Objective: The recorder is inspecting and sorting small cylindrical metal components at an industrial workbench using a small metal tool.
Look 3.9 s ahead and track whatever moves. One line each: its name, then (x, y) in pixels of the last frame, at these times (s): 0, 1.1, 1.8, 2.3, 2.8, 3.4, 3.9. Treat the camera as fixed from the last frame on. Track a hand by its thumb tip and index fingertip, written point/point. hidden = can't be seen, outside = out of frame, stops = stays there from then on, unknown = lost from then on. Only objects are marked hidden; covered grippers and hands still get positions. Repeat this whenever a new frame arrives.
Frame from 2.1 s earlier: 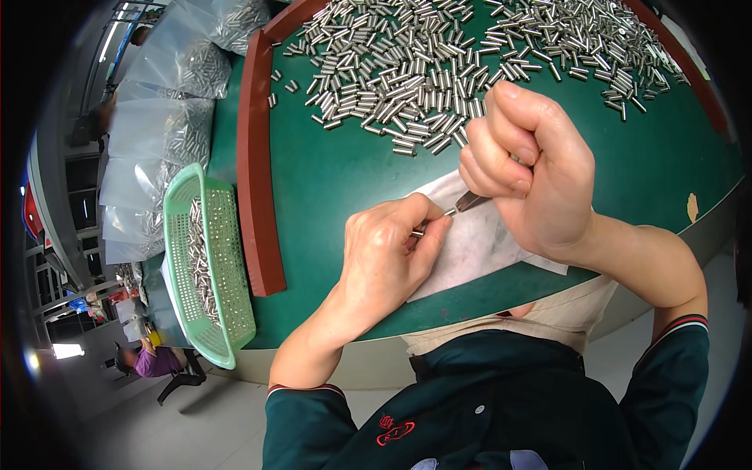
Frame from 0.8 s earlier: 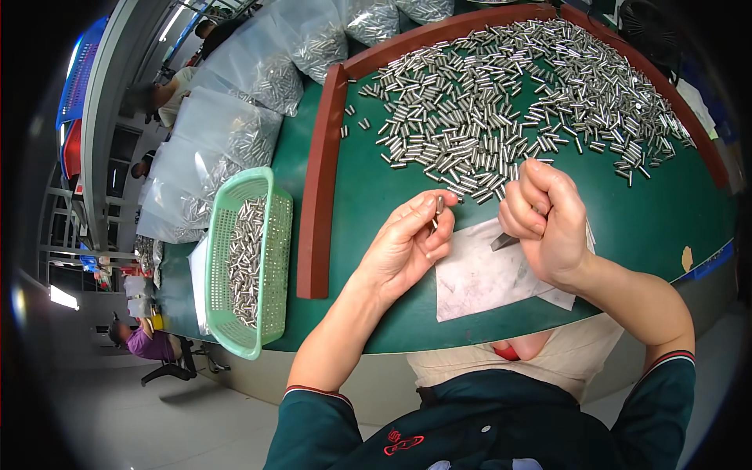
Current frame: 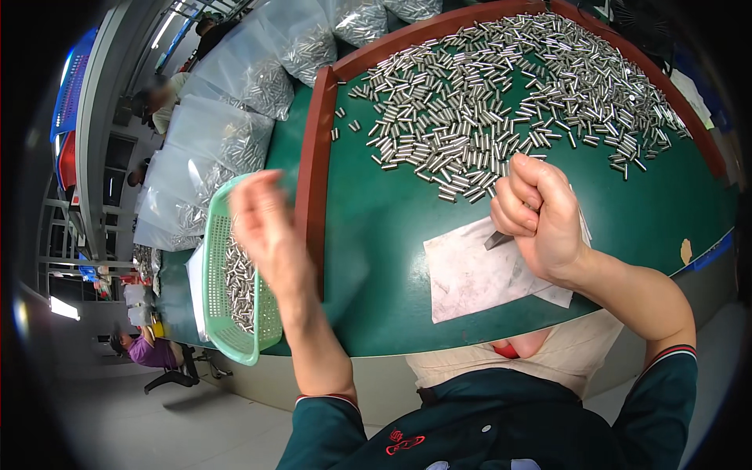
left hand: (262, 184)/(277, 183) (438, 212)/(433, 203) (424, 201)/(428, 187) (431, 196)/(443, 173) (430, 193)/(441, 172) (430, 192)/(435, 179) (426, 188)/(429, 179)

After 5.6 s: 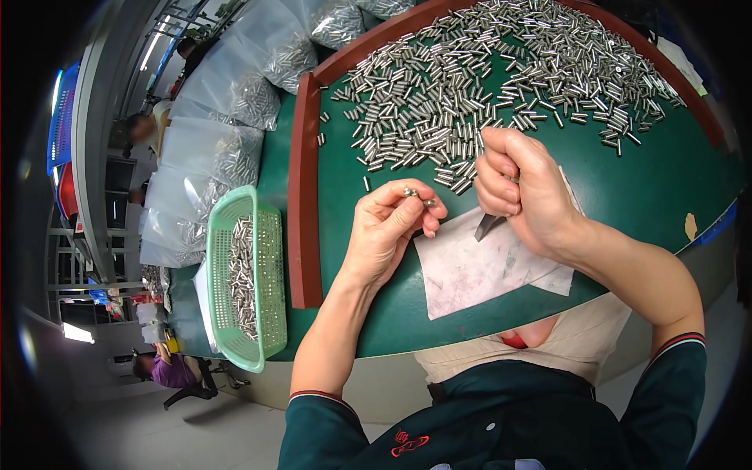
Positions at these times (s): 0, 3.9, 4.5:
bunch of small steel cylinders: (417, 196) (471, 240) (463, 241)
left hand: (415, 199)/(428, 196) (463, 251)/(464, 240) (458, 252)/(452, 237)
right hand: (486, 130)/(511, 169) (489, 128)/(514, 165) (468, 170)/(499, 214)

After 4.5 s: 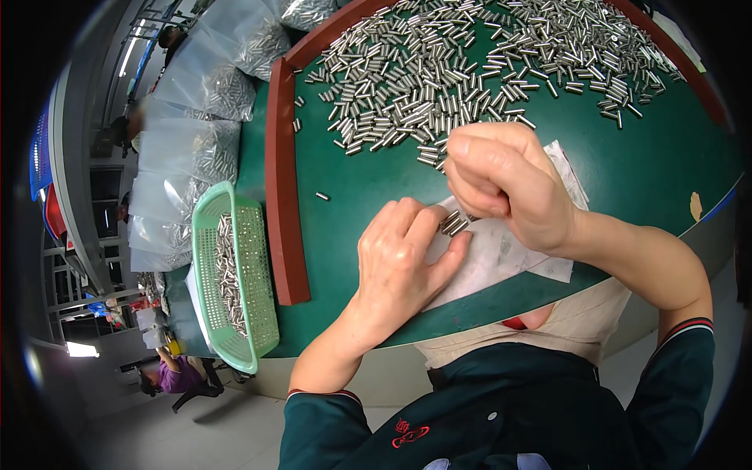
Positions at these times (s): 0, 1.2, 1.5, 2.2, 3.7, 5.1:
pointed metal deburring tool: (474, 216) (486, 208) (486, 215) (486, 211) hidden hidden
left hand: (449, 236)/(441, 220) (445, 231)/(442, 219) (447, 234)/(443, 223) (448, 235)/(441, 226) (453, 248)/(450, 240) (453, 247)/(449, 241)
right hand: (452, 147)/(491, 195) (486, 100)/(497, 168) (481, 112)/(499, 170) (488, 108)/(502, 164) unknown

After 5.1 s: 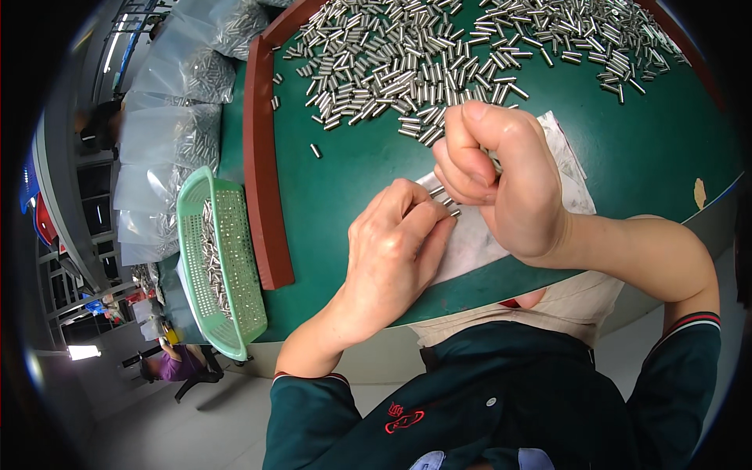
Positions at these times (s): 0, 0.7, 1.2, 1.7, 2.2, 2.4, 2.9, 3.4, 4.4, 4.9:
pointed metal deburring tool: hidden (482, 175) (478, 170) (476, 164) (475, 160) (473, 159) (474, 158) (473, 158) (475, 162) (459, 187)
bunch of small steel cylinders: (445, 201) (443, 194) (369, 173) (293, 158) (328, 150) (340, 148) (358, 152) (356, 151) hidden hidden
small steel cylinder: (315, 150) (315, 150) (315, 150) (315, 150) (315, 150) (315, 150) (315, 150) (315, 150) (399, 169) (455, 186)
left hand: (441, 224)/(436, 218) (438, 209)/(432, 196) (433, 195)/(428, 189) (272, 140)/(301, 135) (296, 126)/(316, 122) (315, 138)/(352, 117) (342, 151)/(372, 123) (335, 142)/(366, 124) (375, 163)/(374, 162) (441, 197)/(435, 194)
right hand: (466, 103)/(490, 175) (479, 64)/(504, 122) (478, 59)/(504, 112) (485, 52)/(511, 101) (489, 44)/(514, 94) (487, 43)/(514, 93) (487, 41)/(519, 92) (485, 41)/(516, 90) (489, 44)/(513, 96) (486, 65)/(514, 130)

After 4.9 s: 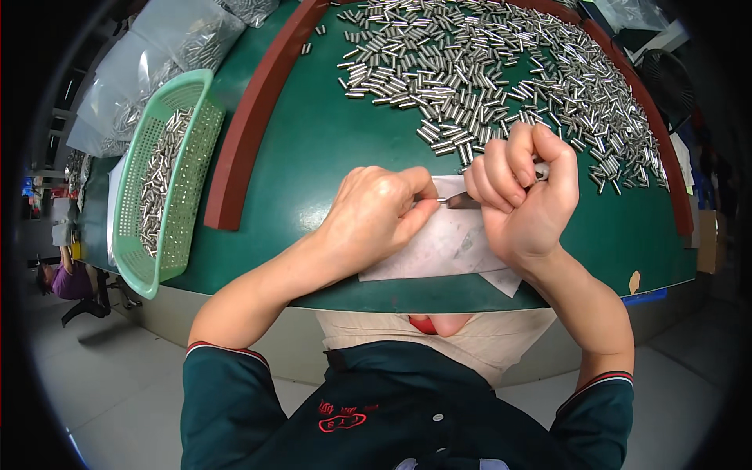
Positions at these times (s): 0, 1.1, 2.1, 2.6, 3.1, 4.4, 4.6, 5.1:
pointed metal deburring tool: (463, 201) (463, 196) (474, 198) (492, 187) (486, 187) stops
small steel cylinder: (441, 201) (439, 203) (431, 204) (411, 156) (418, 160) hidden hidden (413, 138)
left hand: (425, 205)/(420, 200) (425, 205)/(418, 203) (417, 208)/(411, 204) (404, 151)/(416, 151) (418, 163)/(431, 161) (420, 154)/(413, 142) (411, 139)/(403, 141) (401, 139)/(396, 139)
right hand: (535, 122)/(531, 177) (533, 124)/(527, 170) (525, 126)/(520, 173) (534, 112)/(535, 161) (522, 110)/(527, 162) (527, 106)/(529, 152) stops

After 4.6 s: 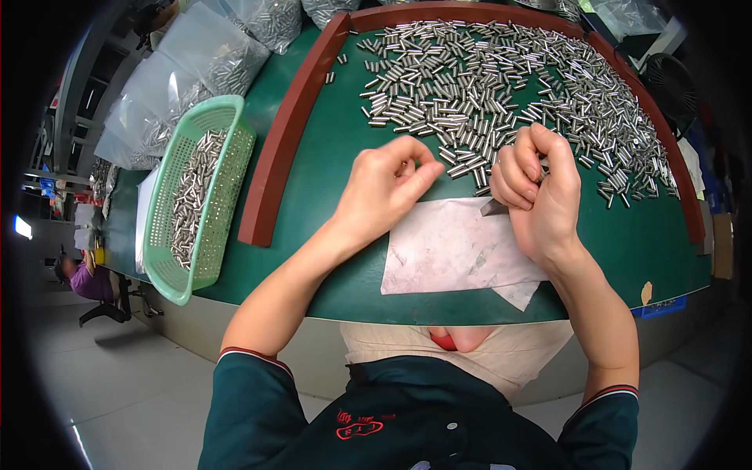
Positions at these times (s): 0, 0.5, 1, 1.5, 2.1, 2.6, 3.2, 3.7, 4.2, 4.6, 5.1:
pointed metal deburring tool: (493, 207) (494, 206) (494, 205) (493, 204) (467, 219) (467, 220) (466, 220) (470, 219) (467, 221) (459, 224) (477, 201)
small steel cylinder: hidden (431, 165) (428, 168) (436, 195) (445, 226) (448, 226) (448, 227) (448, 226) (449, 226) (449, 227) (446, 205)
left hand: (430, 165)/(423, 167) (420, 166)/(416, 166) (422, 170)/(428, 168) (444, 224)/(442, 215) (433, 231)/(426, 225) stops

